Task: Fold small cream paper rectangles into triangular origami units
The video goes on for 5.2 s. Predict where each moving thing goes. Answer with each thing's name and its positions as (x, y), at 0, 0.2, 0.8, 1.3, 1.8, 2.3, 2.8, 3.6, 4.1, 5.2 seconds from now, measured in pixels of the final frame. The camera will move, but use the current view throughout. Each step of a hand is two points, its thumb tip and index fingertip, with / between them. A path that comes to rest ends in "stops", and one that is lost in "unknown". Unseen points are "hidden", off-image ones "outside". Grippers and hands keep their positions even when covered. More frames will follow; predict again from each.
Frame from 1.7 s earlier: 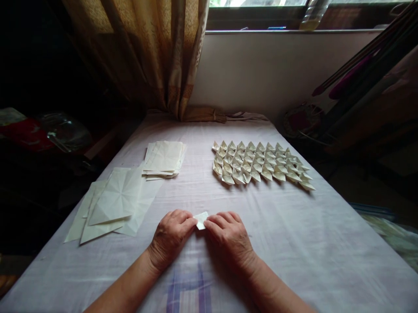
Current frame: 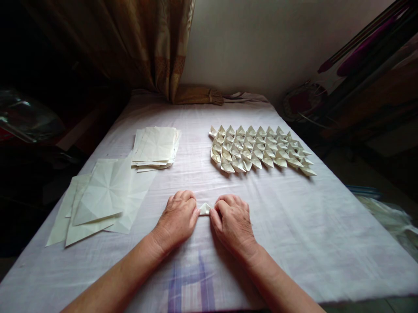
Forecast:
small folded cream origami paper: (204, 210) (205, 209) (204, 210) (204, 208) (208, 207) (207, 208) (206, 209) (211, 209) (202, 189) (195, 181)
left hand: (198, 209)/(196, 214) (199, 207)/(197, 212) (196, 212)/(195, 216) (196, 205)/(194, 208) (202, 207)/(197, 197) (201, 208)/(197, 197) (192, 210)/(195, 203) (208, 215)/(205, 214) (198, 191)/(198, 194) (196, 180)/(195, 190)
right hand: (212, 209)/(215, 214) (213, 208)/(215, 214) (213, 207)/(215, 213) (213, 207)/(215, 212) (218, 209)/(215, 211) (213, 209)/(215, 208) (216, 211)/(215, 211) (212, 214)/(210, 209) (203, 190)/(200, 194) (199, 180)/(199, 187)

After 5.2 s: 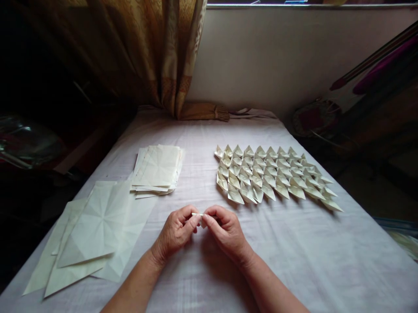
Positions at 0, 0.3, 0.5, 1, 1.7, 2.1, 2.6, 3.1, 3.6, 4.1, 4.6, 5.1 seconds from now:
left hand: (201, 216)/(199, 227) (202, 221)/(196, 234) (201, 217)/(196, 231) (204, 213)/(203, 216) (203, 213)/(208, 212) (202, 213)/(207, 214) (197, 219)/(204, 206) (195, 216)/(200, 207) (193, 216)/(200, 214) (205, 218)/(203, 212) (207, 221)/(204, 220) (207, 220)/(202, 227)
right hand: (204, 216)/(204, 225) (203, 222)/(205, 233) (202, 219)/(205, 231) (208, 210)/(206, 221) (202, 216)/(202, 218) (203, 215)/(202, 216) (207, 217)/(199, 208) (212, 216)/(200, 209) (205, 216)/(205, 215) (206, 215)/(206, 211) (207, 213)/(207, 222) (209, 210)/(208, 219)

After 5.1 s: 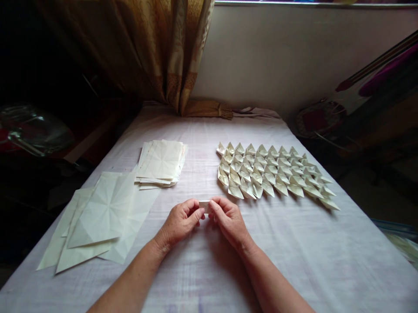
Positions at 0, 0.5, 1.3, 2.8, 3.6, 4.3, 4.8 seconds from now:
small folded cream origami paper: (204, 206) (206, 208) (203, 213) (200, 205) (202, 213) (200, 217) (197, 207)
left hand: (207, 211)/(202, 218) (209, 215)/(200, 221) (202, 207)/(199, 219) (203, 207)/(194, 216) (206, 220)/(195, 230) (202, 216)/(193, 231) (194, 201)/(190, 217)
right hand: (209, 202)/(208, 210) (211, 200)/(212, 215) (206, 206)/(207, 219) (203, 210)/(207, 223) (206, 208)/(211, 220) (202, 213)/(206, 221) (202, 208)/(204, 218)

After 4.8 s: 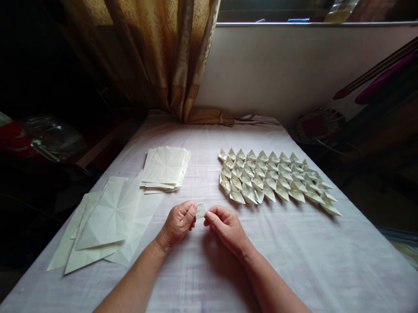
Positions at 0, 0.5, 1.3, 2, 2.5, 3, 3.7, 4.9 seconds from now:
small folded cream origami paper: (201, 210) (202, 210) (205, 214) (206, 220) (206, 218) (205, 216) (209, 230) (213, 252)
left hand: (198, 204)/(193, 221) (205, 210)/(199, 220) (209, 218)/(202, 228) (208, 214)/(204, 221) (205, 211)/(202, 222) (203, 209)/(202, 218) (207, 223)/(206, 227) (209, 261)/(212, 258)
right hand: (205, 211)/(206, 221) (204, 215)/(205, 226) (207, 212)/(208, 222) (208, 213)/(209, 221) (208, 211)/(208, 219) (209, 210)/(208, 216) (213, 225)/(211, 227) (218, 260)/(211, 252)

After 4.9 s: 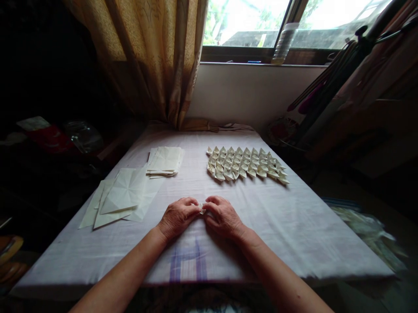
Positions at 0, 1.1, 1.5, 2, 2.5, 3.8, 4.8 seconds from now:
small folded cream origami paper: (202, 210) (198, 206) (199, 205) (199, 204) (199, 204) (200, 199) (196, 205)
left hand: (199, 213)/(202, 213) (198, 203)/(196, 208) (197, 201)/(197, 204) (197, 207)/(196, 208) (198, 204)/(195, 209) (196, 198)/(195, 202) (191, 201)/(193, 203)
right hand: (206, 215)/(201, 210) (201, 203)/(205, 206) (202, 201)/(205, 204) (204, 207)/(202, 203) (203, 201)/(204, 207) (198, 203)/(201, 202) (202, 205)/(201, 206)

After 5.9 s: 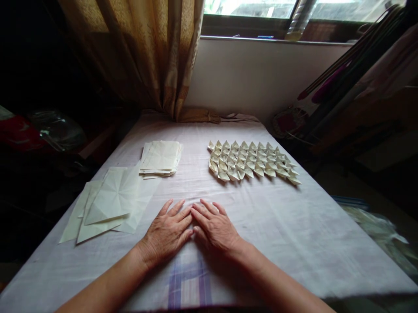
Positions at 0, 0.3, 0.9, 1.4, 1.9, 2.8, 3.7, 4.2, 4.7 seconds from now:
small folded cream origami paper: (193, 211) (200, 210) (202, 208) (201, 203) (200, 204) (202, 204) (200, 200) stops
left hand: (193, 231)/(198, 215) (192, 231)/(197, 216) (195, 215)/(198, 209) (197, 212)/(198, 200) (193, 208)/(197, 201) (199, 210)/(200, 212) (196, 201)/(199, 196) (199, 199)/(196, 183) (199, 203)/(198, 182)
right hand: (197, 225)/(190, 210) (206, 229)/(203, 208) (215, 216)/(214, 199) (212, 203)/(206, 197) (207, 204)/(203, 204) (209, 200)/(208, 207) stops

